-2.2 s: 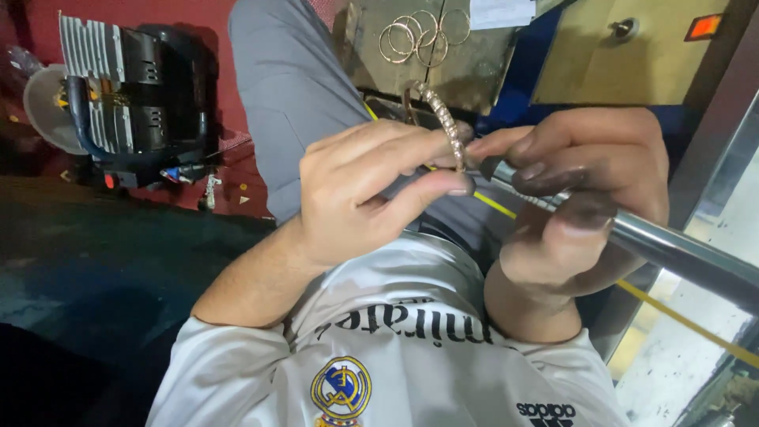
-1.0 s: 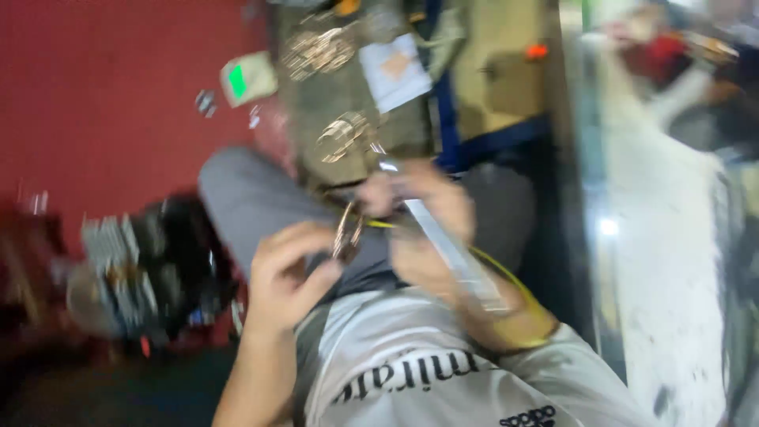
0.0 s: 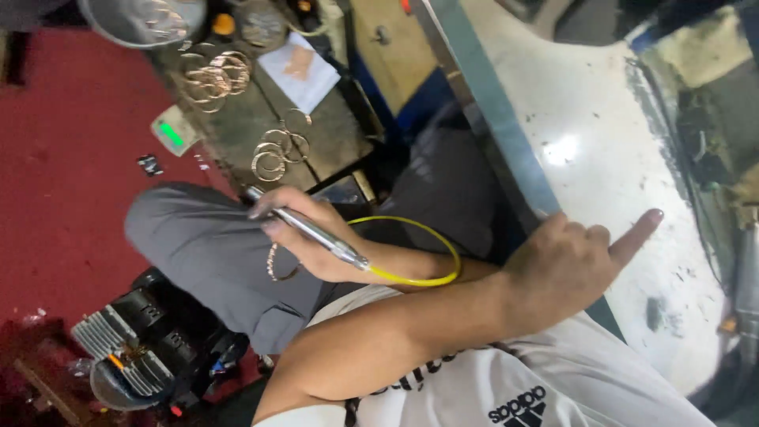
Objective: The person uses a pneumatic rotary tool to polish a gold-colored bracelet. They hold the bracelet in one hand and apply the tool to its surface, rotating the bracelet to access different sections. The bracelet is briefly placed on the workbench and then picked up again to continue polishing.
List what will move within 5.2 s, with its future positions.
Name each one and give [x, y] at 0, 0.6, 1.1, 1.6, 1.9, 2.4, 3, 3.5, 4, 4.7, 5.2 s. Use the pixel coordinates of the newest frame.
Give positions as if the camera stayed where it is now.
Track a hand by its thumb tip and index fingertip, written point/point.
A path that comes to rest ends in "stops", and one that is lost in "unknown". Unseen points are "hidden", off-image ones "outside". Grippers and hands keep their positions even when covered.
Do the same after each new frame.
gold textured bracelet: [282, 260] [306, 222] [204, 246] [204, 237] [205, 237] [156, 225] [196, 236] [199, 251] [195, 263] [188, 265] [193, 269]
silver pneumatic rotary tool with yellow hose: [311, 230] [350, 164] [348, 173] [329, 245] [290, 264] [320, 261] [314, 275] [296, 310] [287, 310] [292, 305] [283, 308]
left hand: [595, 248]/[657, 216] [272, 286]/[265, 229] [244, 278]/[217, 249] [252, 262]/[206, 245] [249, 260]/[209, 242] [181, 221]/[159, 219] [241, 254]/[209, 243] [247, 268]/[214, 255] [246, 268]/[215, 267] [240, 262]/[211, 266] [241, 263]/[214, 269]
right hand: [270, 225]/[258, 217] [300, 153]/[281, 122] [332, 184]/[301, 135] [276, 267]/[279, 214] [225, 297]/[270, 242] [249, 281]/[284, 221] [237, 284]/[277, 253] [213, 325]/[254, 260] [192, 335]/[248, 269] [190, 331]/[241, 262] [187, 331]/[237, 264]

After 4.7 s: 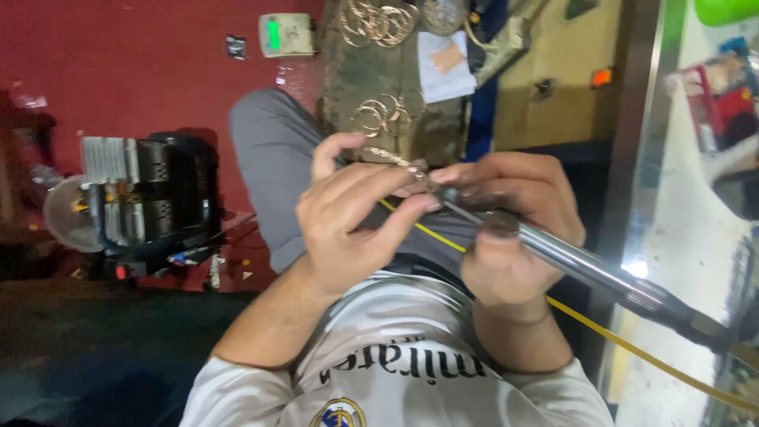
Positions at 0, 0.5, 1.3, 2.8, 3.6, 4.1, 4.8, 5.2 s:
gold textured bracelet: [394, 167] [394, 173] [395, 167] [413, 158] [406, 160] [394, 164] stops
silver pneumatic rotary tool with yellow hose: [581, 263] [575, 261] [572, 252] [557, 241] [558, 239] [565, 238] [536, 224] [544, 230]
right hand: [495, 230]/[476, 198] [495, 228]/[474, 197] [496, 218]/[478, 193] [492, 212]/[472, 195] [486, 204]/[473, 193] [488, 200]/[474, 192] [483, 206]/[469, 184] [480, 196]/[465, 190]

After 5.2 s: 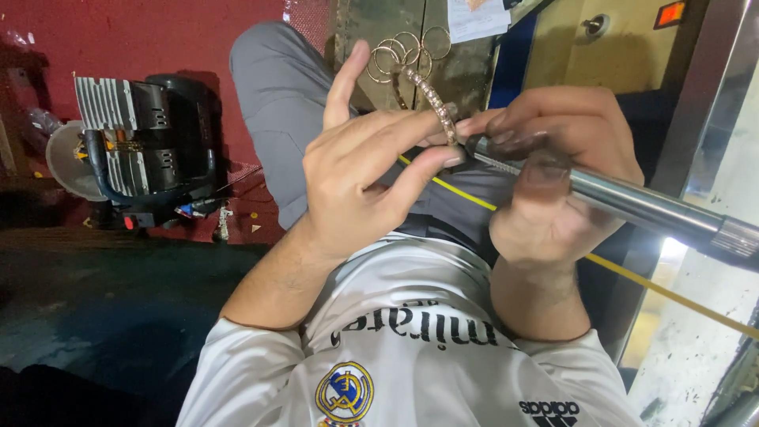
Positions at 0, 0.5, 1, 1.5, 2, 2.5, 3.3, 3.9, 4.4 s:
gold textured bracelet: [426, 107] [438, 101] [424, 103] [432, 99] [425, 106] [409, 114] [416, 108] [403, 71] [412, 96]
silver pneumatic rotary tool with yellow hose: [623, 199] [615, 197] [609, 197] [610, 195] [608, 196] [612, 192] [602, 191] [693, 198] [677, 147]
left hand: [460, 146]/[442, 128] [450, 144]/[444, 134] [452, 143]/[440, 128] [450, 147]/[446, 127] [459, 146]/[442, 125] [457, 144]/[441, 129] [453, 142]/[437, 128] [403, 128]/[396, 97] [421, 142]/[414, 93]
right hand: [546, 153]/[512, 145] [541, 157]/[506, 143] [535, 157]/[504, 143] [540, 156]/[506, 143] [534, 157]/[500, 143] [544, 153]/[502, 134] [534, 162]/[502, 142] [716, 161]/[675, 115] [723, 171]/[663, 133]

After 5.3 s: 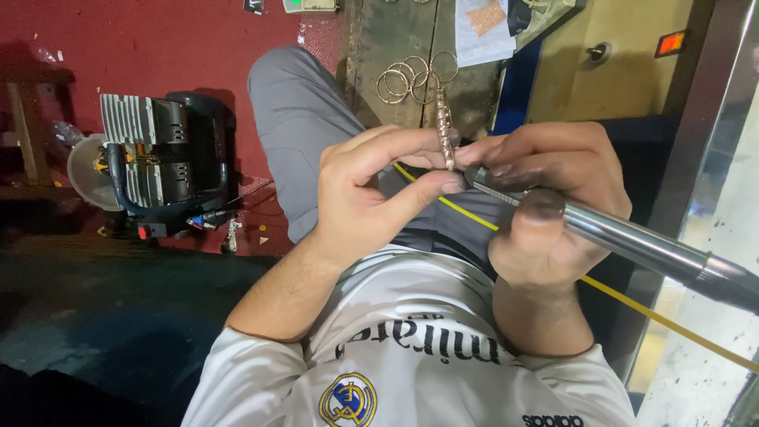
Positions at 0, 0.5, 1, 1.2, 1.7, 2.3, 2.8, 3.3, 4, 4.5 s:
gold textured bracelet: [444, 128] [433, 135] [415, 138] [419, 136] [434, 131] [452, 130] [459, 132] [444, 137] [418, 143] [414, 145]
silver pneumatic rotary tool with yellow hose: [617, 235] [610, 236] [605, 233] [606, 231] [603, 230] [609, 235] [596, 234] [590, 228] [586, 219] [591, 220]
left hand: [461, 177]/[448, 148] [458, 173]/[443, 148] [458, 168]/[435, 158] [459, 172]/[438, 159] [456, 174]/[447, 151] [460, 186]/[452, 149] [457, 184]/[449, 156] [455, 183]/[444, 155] stops
right hand: [542, 198]/[510, 180] [533, 206]/[510, 180] [530, 205]/[504, 175] [534, 201]/[509, 173] [536, 198]/[509, 178] [557, 202]/[525, 185] [541, 205]/[516, 183] [536, 198]/[509, 177] [529, 195]/[509, 169] [530, 193]/[505, 167]

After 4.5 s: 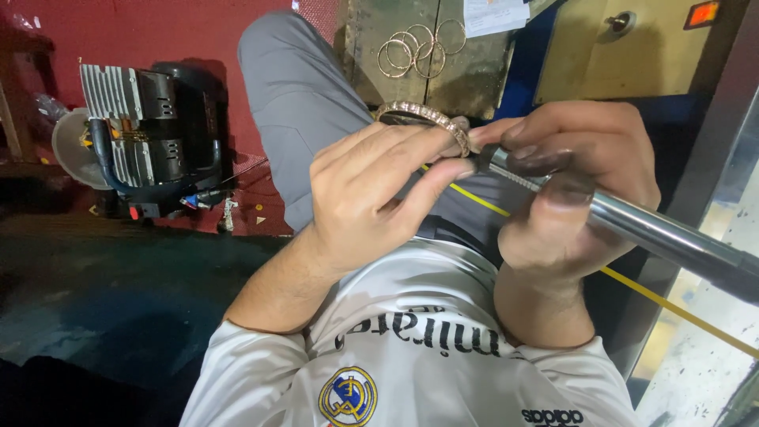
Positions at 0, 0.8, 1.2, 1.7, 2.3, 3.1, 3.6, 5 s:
gold textured bracelet: [423, 128] [421, 128] [421, 130] [426, 122] [444, 110] [455, 109] [461, 111] [435, 113]
silver pneumatic rotary tool with yellow hose: [634, 223] [631, 224] [631, 221] [648, 222] [679, 229] [662, 228] [659, 228] [647, 222]
right hand: [568, 192]/[528, 156] [561, 190]/[526, 156] [562, 182]/[526, 155] [569, 187]/[531, 157] [578, 182]/[530, 158] [582, 176]/[536, 162] [576, 175]/[537, 159] [565, 181]/[531, 157]

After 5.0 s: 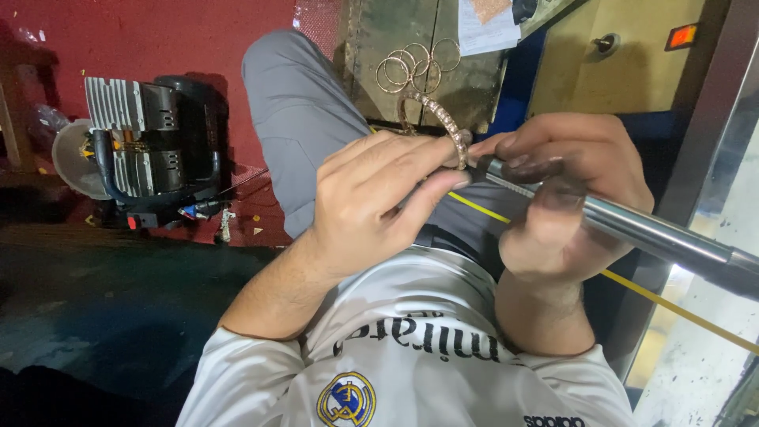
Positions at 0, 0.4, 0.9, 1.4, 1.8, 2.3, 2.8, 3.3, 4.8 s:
gold textured bracelet: [433, 126] [446, 128] [456, 128] [449, 134] [438, 131] [439, 133] [441, 135] [423, 136] [428, 118]
silver pneumatic rotary tool with yellow hose: [629, 225] [628, 226] [625, 227] [620, 229] [617, 228] [613, 227] [611, 226] [603, 223] [664, 205]
left hand: [464, 174]/[456, 150] [463, 177]/[454, 151] [461, 181]/[453, 154] [464, 181]/[452, 158] [461, 177]/[452, 158] [461, 178]/[448, 161] [459, 185]/[449, 158] [457, 180]/[446, 156] [433, 167]/[427, 140]
right hand: [553, 187]/[522, 167] [549, 186]/[520, 171] [561, 189]/[523, 176] [550, 195]/[519, 177] [557, 198]/[521, 175] [552, 193]/[515, 176] [552, 192]/[515, 173] [540, 189]/[512, 175] [579, 169]/[542, 155]

